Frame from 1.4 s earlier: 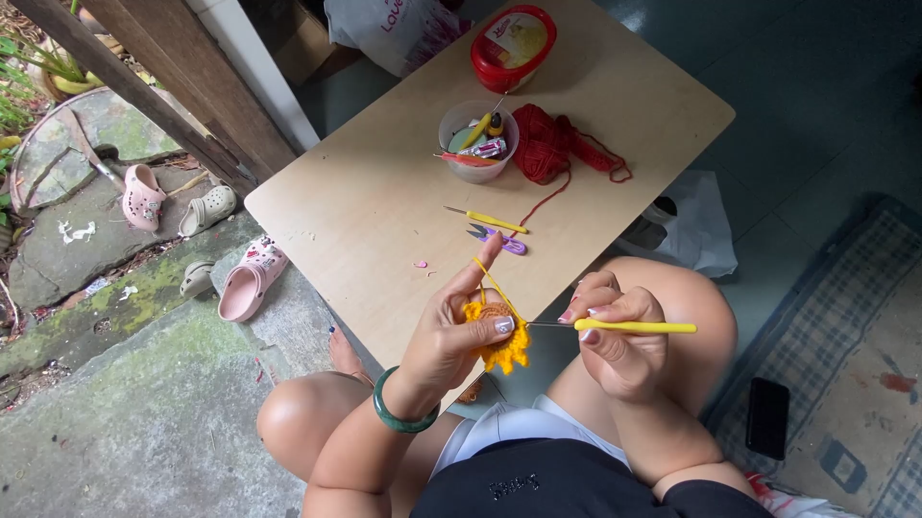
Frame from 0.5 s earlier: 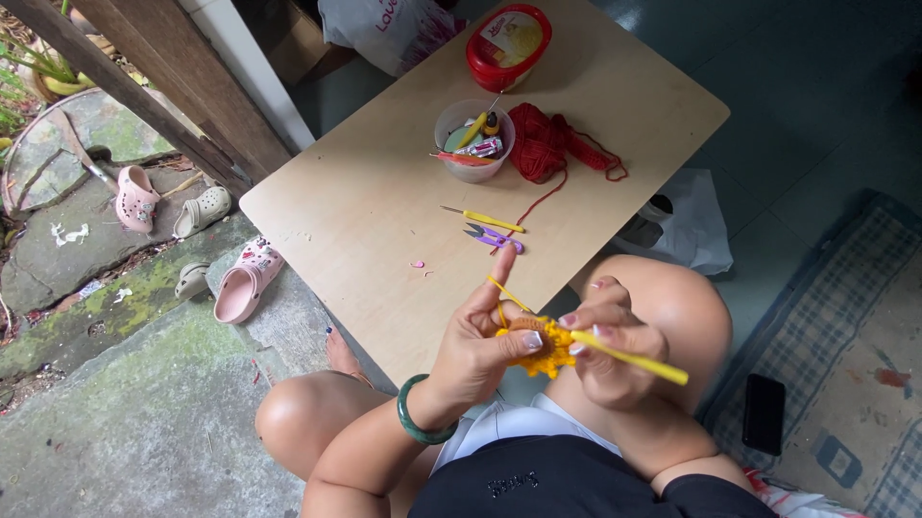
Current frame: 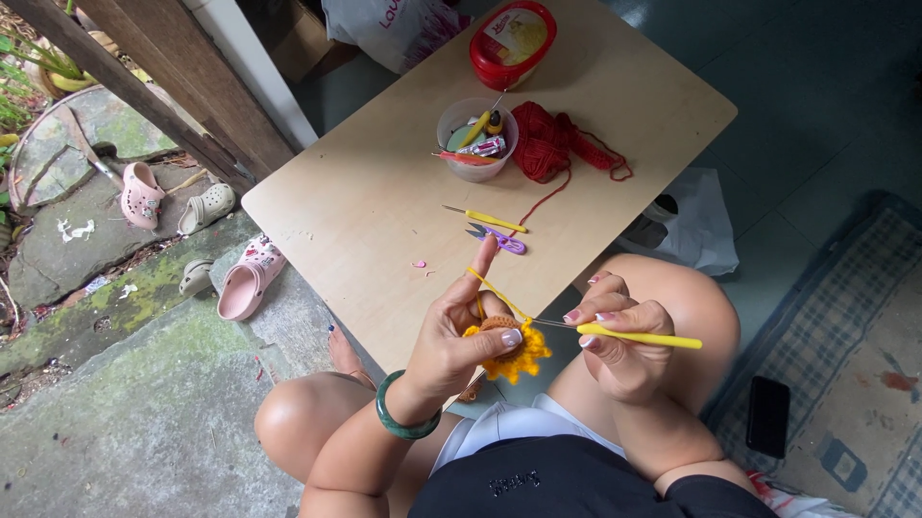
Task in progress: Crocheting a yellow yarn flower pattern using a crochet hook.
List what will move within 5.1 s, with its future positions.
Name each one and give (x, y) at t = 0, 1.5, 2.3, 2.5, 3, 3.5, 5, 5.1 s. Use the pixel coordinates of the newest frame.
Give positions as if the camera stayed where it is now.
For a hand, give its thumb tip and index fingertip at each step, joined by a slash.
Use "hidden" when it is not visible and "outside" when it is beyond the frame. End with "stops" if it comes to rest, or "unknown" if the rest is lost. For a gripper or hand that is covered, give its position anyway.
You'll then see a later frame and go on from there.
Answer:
yellow-handled crochet hook: (622, 335) (580, 356) (611, 307) (600, 294) (597, 288) (624, 300) (648, 348) (646, 348)
yellow crocheted sunflower with brown center: (507, 345) (526, 330) (562, 333) (545, 326) (548, 326) (525, 335) (542, 322) (542, 320)
left hand: (519, 344)/(490, 244) (529, 313)/(486, 233) (552, 344)/(526, 250) (538, 316)/(513, 240) (538, 316)/(517, 237) (520, 326)/(490, 235) (525, 331)/(491, 274) (517, 322)/(480, 255)
right hand: (588, 343)/(590, 339) (539, 333)/(543, 334) (592, 309)/(592, 314) (581, 302)/(581, 298) (584, 294)/(579, 290) (601, 313)/(594, 313) (617, 350)/(610, 338) (615, 352)/(609, 337)

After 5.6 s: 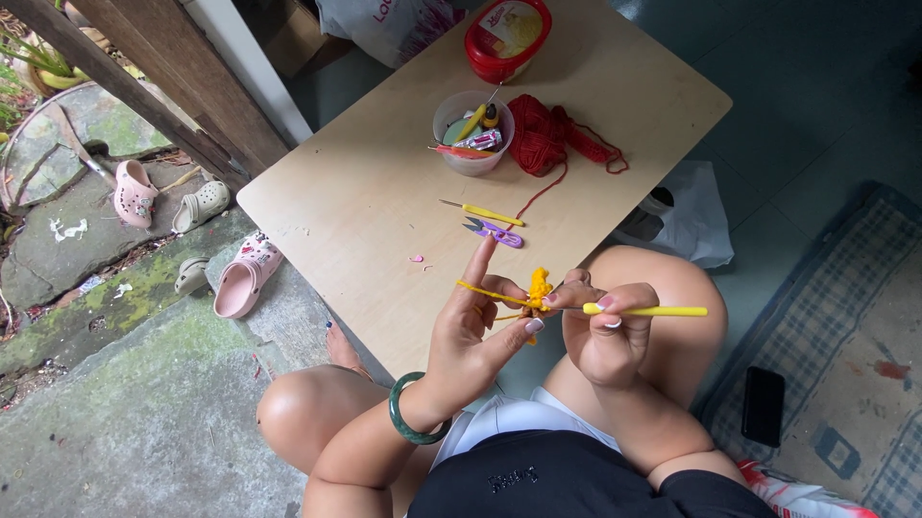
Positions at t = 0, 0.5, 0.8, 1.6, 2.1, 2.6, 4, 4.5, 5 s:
yellow-handled crochet hook: (628, 311) (629, 309) (635, 328) (604, 281) (597, 279) (635, 336) (587, 378) (598, 372) (606, 364)
yellow crocheted sunflower with brown center: (536, 299) (536, 310) (533, 314) (538, 311) (536, 313) (537, 304) (550, 306) (548, 329) (523, 314)
left hand: (535, 321)/(483, 238) (530, 315)/(479, 240) (526, 315)/(475, 241) (530, 317)/(474, 235) (522, 318)/(471, 243) (522, 316)/(482, 251) (531, 325)/(482, 247) (541, 354)/(525, 250) (514, 317)/(492, 228)
right hand: (615, 323)/(606, 312) (620, 321)/(611, 313) (615, 342)/(606, 329) (610, 288)/(600, 287) (606, 284)/(592, 287) (605, 348)/(601, 335) (558, 349)/(561, 360) (559, 352)/(562, 357) (562, 354)/(564, 347)

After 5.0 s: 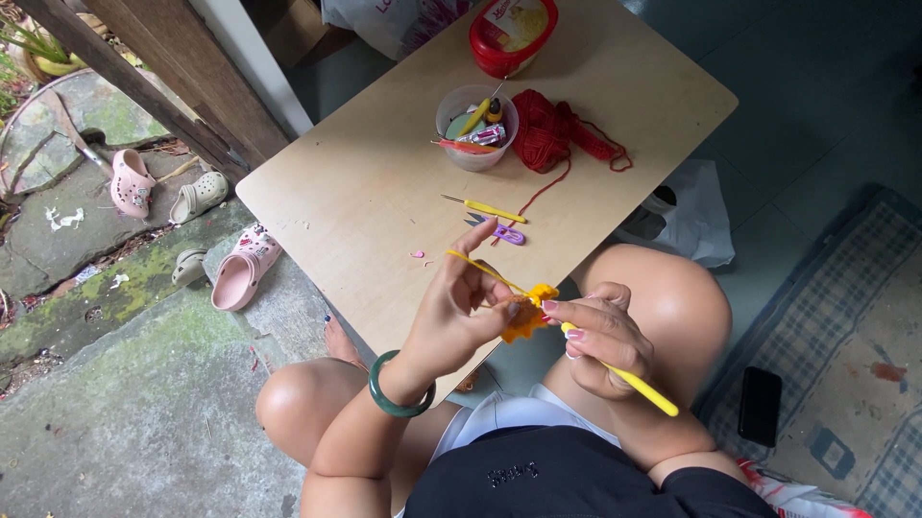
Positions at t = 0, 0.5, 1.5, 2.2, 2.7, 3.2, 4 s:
yellow-handled crochet hook: (611, 364) (630, 306) (619, 344) (615, 302) (599, 352) (624, 314) (631, 313)
yellow crocheted sunflower with brown center: (527, 312) (538, 302) (514, 338) (529, 322) (537, 305) (544, 334) (514, 340)
left hand: (518, 315)/(497, 225) (522, 300)/(510, 237) (535, 341)/(521, 241) (540, 329)/(532, 246) (542, 311)/(519, 242) (546, 335)/(525, 243) (524, 342)/(528, 245)
right hand: (567, 353)/(569, 347) (614, 310)/(601, 300) (564, 349)/(561, 342) (595, 309)/(585, 302) (569, 329)/(553, 334) (592, 323)/(589, 315) (600, 320)/(596, 319)

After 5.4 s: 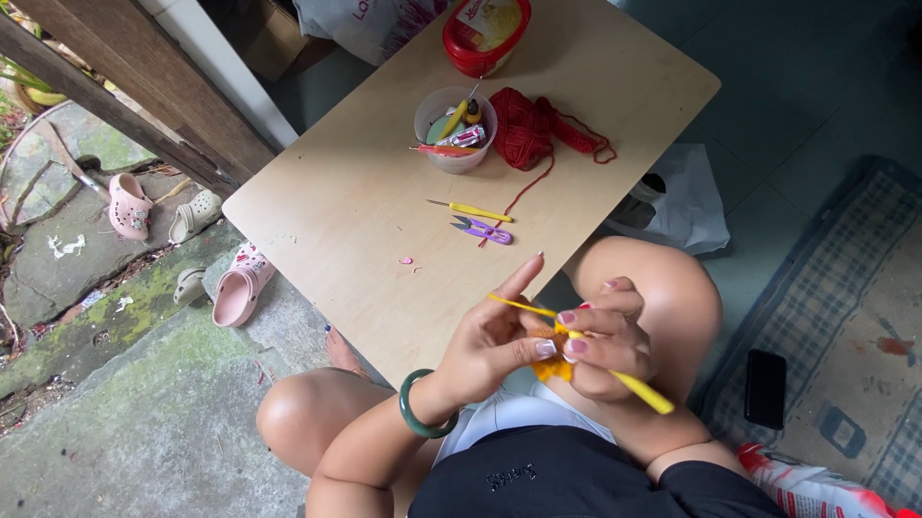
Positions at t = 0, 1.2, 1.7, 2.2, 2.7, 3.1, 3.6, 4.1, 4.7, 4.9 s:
yellow-handled crochet hook: (612, 370) (587, 343) (625, 328) (611, 296) (617, 279) (636, 296) (637, 348) (617, 393) (601, 401) (619, 379)
yellow crocheted sunflower with brown center: (552, 354) (528, 324) (527, 343) (557, 330) (525, 330) (519, 335) (512, 326) (542, 324) (549, 353) (538, 356)
left hand: (559, 353)/(540, 262) (522, 319)/(505, 251) (541, 348)/(517, 250) (551, 330)/(532, 253) (527, 319)/(522, 249) (515, 322)/(518, 265) (514, 319)/(507, 258) (528, 335)/(506, 275) (549, 378)/(535, 266) (535, 376)/(528, 263)
right hand: (577, 353)/(569, 354) (547, 329)/(536, 329) (577, 332)/(572, 329) (599, 304)/(591, 301) (596, 293)/(586, 292) (603, 317)/(590, 317) (573, 352)/(571, 336) (580, 356)/(582, 362) (567, 380)/(559, 379) (567, 372)/(565, 366)

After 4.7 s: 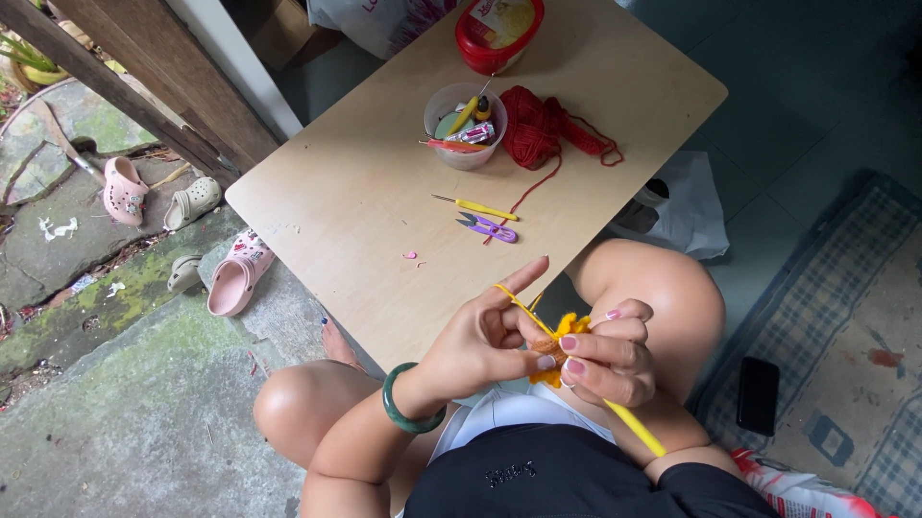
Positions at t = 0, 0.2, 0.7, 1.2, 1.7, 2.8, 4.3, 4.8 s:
yellow-handled crochet hook: (608, 400) (626, 379) (631, 364) (626, 299) (625, 328) (590, 373) (622, 292) (608, 366)
yellow crocheted sunflower with brown center: (556, 351) (544, 354) (527, 304) (518, 320) (515, 327) (540, 334) (526, 330) (533, 347)
left hand: (556, 376)/(544, 265) (541, 374)/(536, 261) (503, 312)/(500, 237) (540, 327)/(528, 249) (549, 343)/(548, 273) (552, 336)/(541, 271) (532, 319)/(538, 263) (546, 341)/(547, 285)
right hand: (575, 379)/(567, 377) (573, 370)/(571, 365) (578, 360)/(578, 344) (612, 310)/(600, 307) (589, 340)/(571, 333) (560, 342)/(564, 360) (614, 306)/(599, 297) (552, 344)/(554, 341)

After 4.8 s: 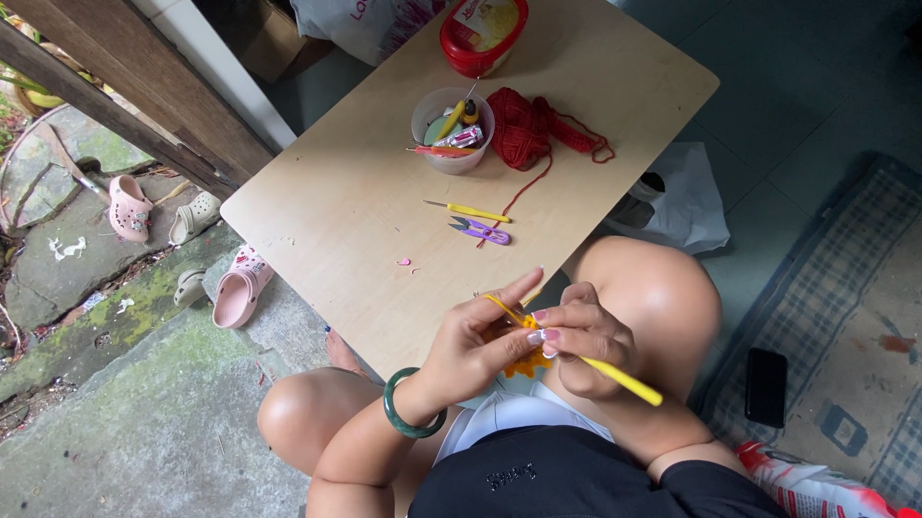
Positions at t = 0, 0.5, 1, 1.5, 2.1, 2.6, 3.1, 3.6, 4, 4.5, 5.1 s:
yellow-handled crochet hook: (599, 364) (610, 363) (616, 330) (619, 313) (621, 322) (622, 303) (625, 306) (628, 304) (607, 329) (609, 313) (615, 300)
yellow crocheted sunflower with brown center: (524, 348) (522, 363) (524, 344) (510, 346) (510, 349) (508, 351) (514, 339) (528, 346) (534, 354) (524, 331) (536, 332)
left hand: (537, 341)/(536, 285) (535, 353)/(537, 269) (531, 330)/(518, 256) (524, 336)/(522, 269) (523, 341)/(524, 271) (520, 340)/(530, 277) (527, 328)/(533, 277) (543, 338)/(549, 290) (555, 340)/(558, 278) (533, 318)/(530, 273) (530, 314)/(529, 269)
right hand: (543, 344)/(545, 341) (555, 356)/(556, 350) (576, 334)/(575, 324) (590, 320)/(585, 317) (589, 329)/(582, 325) (595, 316)/(589, 311) (596, 316)/(591, 311) (602, 316)/(593, 308) (566, 331)/(560, 327) (578, 314)/(569, 309) (595, 302)/(583, 297)

